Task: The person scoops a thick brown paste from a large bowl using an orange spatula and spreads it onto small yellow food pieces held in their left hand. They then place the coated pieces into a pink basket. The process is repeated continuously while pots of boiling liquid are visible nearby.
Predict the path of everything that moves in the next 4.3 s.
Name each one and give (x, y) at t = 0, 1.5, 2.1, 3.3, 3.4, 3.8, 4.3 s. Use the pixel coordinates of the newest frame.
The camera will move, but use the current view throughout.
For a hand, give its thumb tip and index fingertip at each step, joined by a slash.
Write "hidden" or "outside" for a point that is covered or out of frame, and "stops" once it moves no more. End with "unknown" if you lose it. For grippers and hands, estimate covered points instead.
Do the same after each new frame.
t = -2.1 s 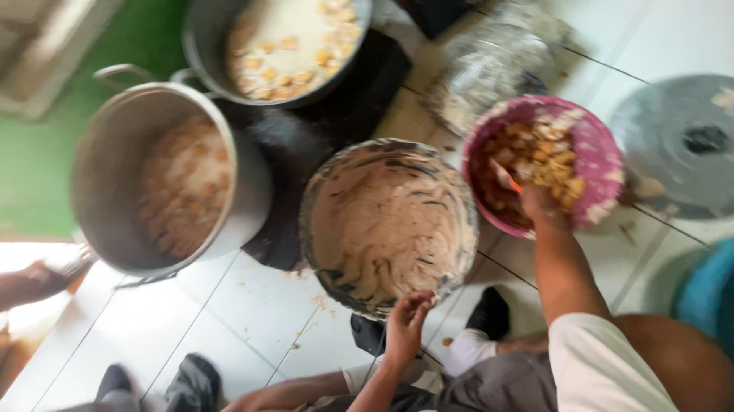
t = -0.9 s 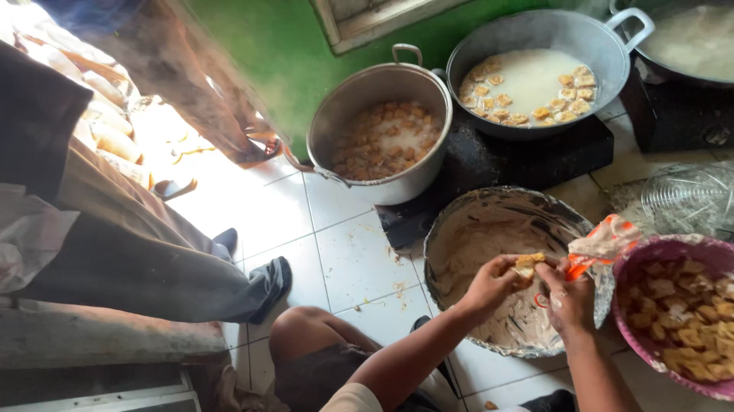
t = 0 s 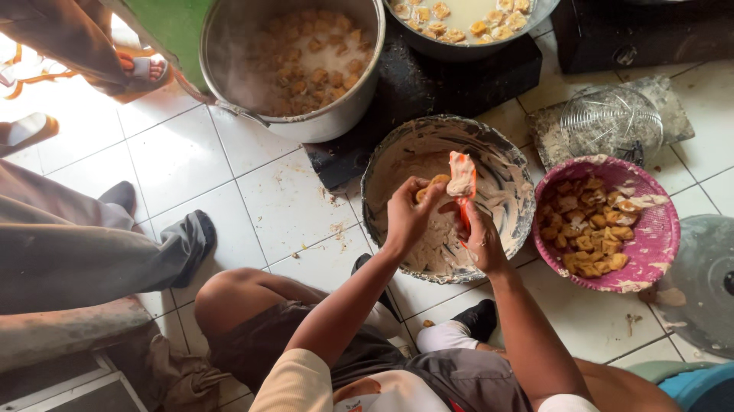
orange spatula: (462, 189) (454, 192) (450, 185) (624, 221) (592, 222) (599, 182) (449, 143)
yellow fried tofu piece: (434, 188) (407, 165) (403, 160) hidden hidden hidden hidden
yellow fried tofu piece: hidden hidden hidden hidden hidden (576, 195) (509, 191)
left hand: (440, 187)/(434, 189) (407, 177)/(405, 153) (406, 175)/(406, 158) (435, 213)/(442, 215) (435, 220)/(443, 223) (436, 202)/(445, 202) (444, 158)/(459, 164)
right hand: (471, 203)/(447, 215) (466, 209)/(466, 202) (467, 206)/(455, 207) (587, 234)/(587, 234) (577, 252)/(574, 246) (555, 189)/(562, 183) (436, 177)/(437, 175)

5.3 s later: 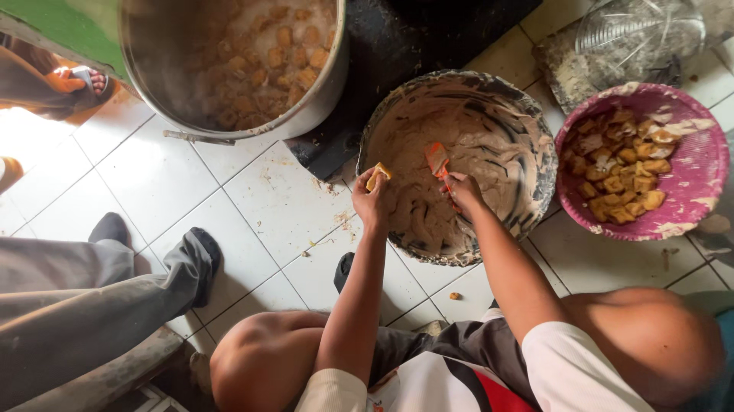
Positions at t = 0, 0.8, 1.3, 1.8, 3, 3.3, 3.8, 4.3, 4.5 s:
orange spatula: (439, 166) (452, 130) (499, 124) (524, 170) (544, 183) (512, 206) (510, 205) (477, 219) (474, 227)
yellow fried tofu piece: (377, 176) (410, 176) (471, 177) (484, 165) (449, 171) (457, 184) (466, 201) (444, 178) (440, 175)
left hand: (380, 174)/(376, 171) (416, 171)/(410, 176) (459, 173)/(469, 174) (486, 193)/(474, 154) (459, 189)/(451, 161) (455, 199)/(458, 166) (473, 210)/(467, 189) (454, 190)/(450, 170) (448, 187)/(444, 167)
right hand: (441, 170)/(435, 174) (459, 149)/(453, 153) (490, 181)/(495, 167) (547, 212)/(535, 215) (564, 217)/(570, 198) (544, 236)/(552, 214) (541, 238)/(527, 228) (509, 244)/(481, 252) (508, 244)/(483, 250)

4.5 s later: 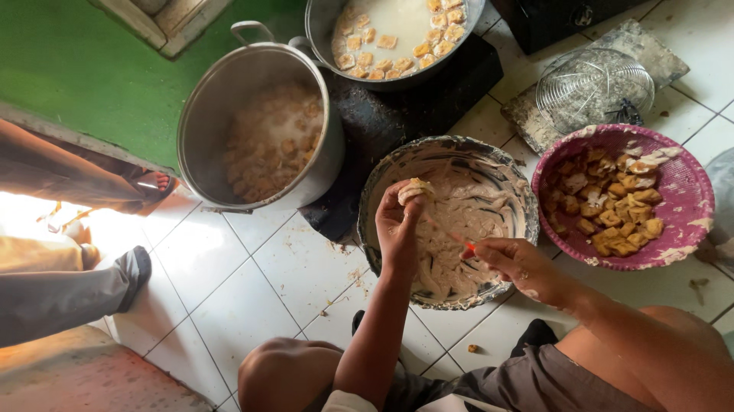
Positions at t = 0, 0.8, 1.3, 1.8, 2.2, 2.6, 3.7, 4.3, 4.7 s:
orange spatula: (454, 238) (459, 217) (446, 233) (444, 218) (460, 226) (534, 199) (571, 136) (578, 202) (584, 191)
yellow fried tofu piece: (414, 191) (422, 193) (407, 184) (408, 182) (395, 179) (398, 71) hidden hidden hidden
left hand: (421, 199)/(416, 185) (433, 200)/(424, 188) (407, 189)/(404, 180) (408, 186)/(404, 176) (398, 182)/(395, 174) (407, 76)/(394, 73) (446, 333)/(448, 325) (461, 262)/(462, 256) (462, 251)/(464, 248)
right hand: (483, 247)/(466, 259) (484, 234)/(471, 245) (474, 245)/(458, 260) (471, 240)/(454, 255) (489, 245)/(472, 258) (557, 219)/(528, 229) (552, 145)/(561, 146) (565, 232)/(562, 225) (585, 206)/(578, 209)

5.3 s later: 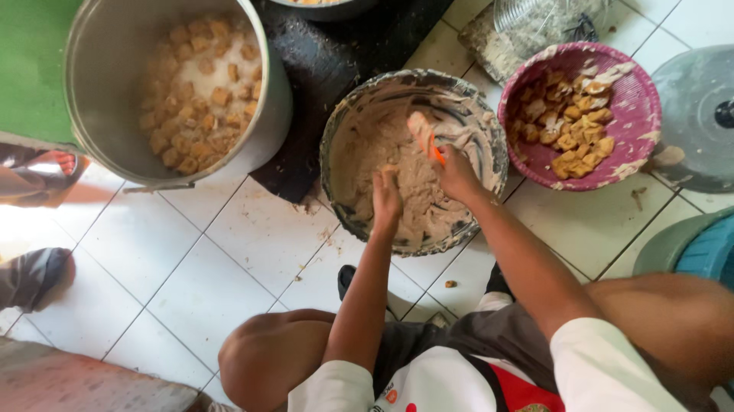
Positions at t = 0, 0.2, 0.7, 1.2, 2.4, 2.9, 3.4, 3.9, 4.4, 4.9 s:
orange spatula: (425, 137) (422, 166) (413, 228) (413, 128) (464, 119) (431, 154) (459, 135) (456, 149) (455, 150) (452, 154)
yellow fried tofu piece: (390, 171) (370, 163) (358, 161) (389, 163) (433, 160) (402, 150) (420, 145) (409, 153) (379, 158) (388, 163)
left hand: (390, 168)/(396, 171) (369, 168)/(375, 168) (353, 161)/(364, 151) (392, 166)/(385, 161) (418, 164)/(425, 163) (405, 161)/(398, 146) (414, 176)/(406, 132) (410, 162)/(409, 146) (388, 164)/(375, 143) (400, 170)/(384, 150)
right hand: (435, 166)/(438, 152) (457, 181)/(465, 178) (437, 225)/(429, 223) (415, 164)/(422, 166) (460, 171)/(466, 162) (464, 169)/(460, 175) (481, 154)/(486, 142) (474, 167)/(488, 149) (480, 168)/(487, 154) (476, 175)/(479, 166)

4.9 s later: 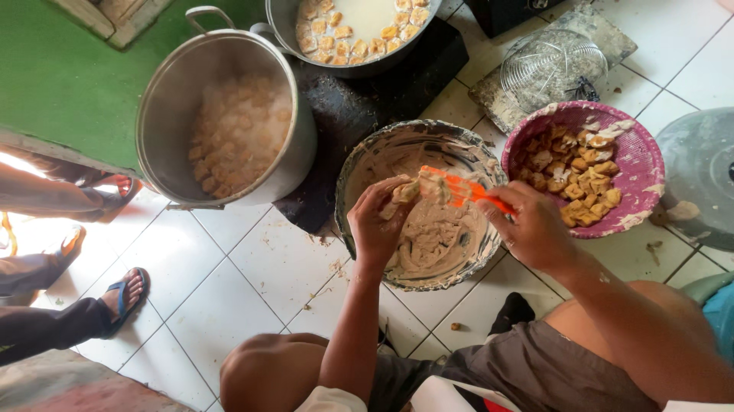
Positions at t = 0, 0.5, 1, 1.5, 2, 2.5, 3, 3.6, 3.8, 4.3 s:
orange spatula: (461, 190) (449, 204) (491, 173) (488, 162) (502, 144) (502, 131) (490, 150) (446, 161) (429, 165) (435, 156)
yellow fried tofu piece: (406, 191) (396, 189) (389, 176) (336, 41) hidden hidden hidden hidden hidden hidden
yellow fried tofu piece: hidden hidden hidden hidden hidden hidden hidden (433, 191) (418, 196) (419, 205)
left hand: (415, 198)/(403, 179) (408, 195)/(395, 177) (396, 173)/(395, 173) (358, 46)/(333, 32) (515, 245)/(518, 238) (533, 238)/(534, 230) (531, 199)/(531, 188) (425, 195)/(425, 175) (423, 194)/(428, 185) (404, 197)/(414, 196)
right hand: (482, 208)/(485, 202) (473, 208)/(463, 237) (507, 191)/(488, 208) (505, 175)/(489, 197) (524, 150)/(502, 178) (531, 135)/(497, 166) (517, 151)/(489, 179) (439, 201)/(443, 194) (431, 201)/(434, 203) (435, 193)/(435, 193)

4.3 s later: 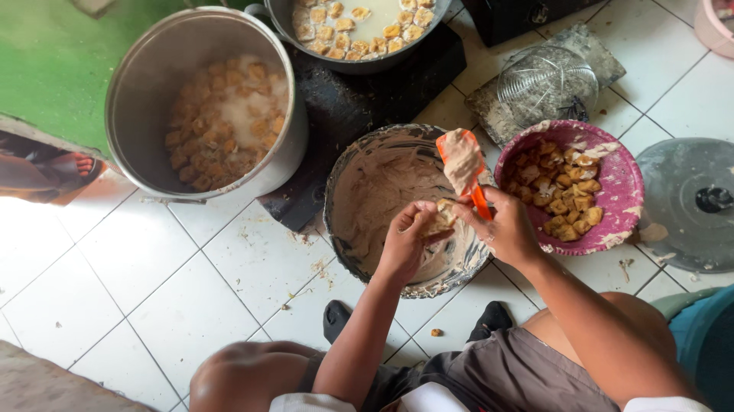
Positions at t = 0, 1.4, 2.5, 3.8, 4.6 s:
orange spatula: (466, 169) (450, 202) (441, 197) (460, 192) (603, 154)
yellow fried tofu piece: (442, 216) (409, 204) (399, 188) (354, 156) hidden
left hand: (426, 206)/(436, 206) (418, 210)/(414, 193) (415, 195)/(406, 178) (360, 153)/(357, 150) (395, 162)/(383, 147)
right hand: (463, 207)/(460, 206) (470, 217)/(484, 209) (472, 219)/(462, 228) (486, 215)/(472, 231) (600, 178)/(589, 181)

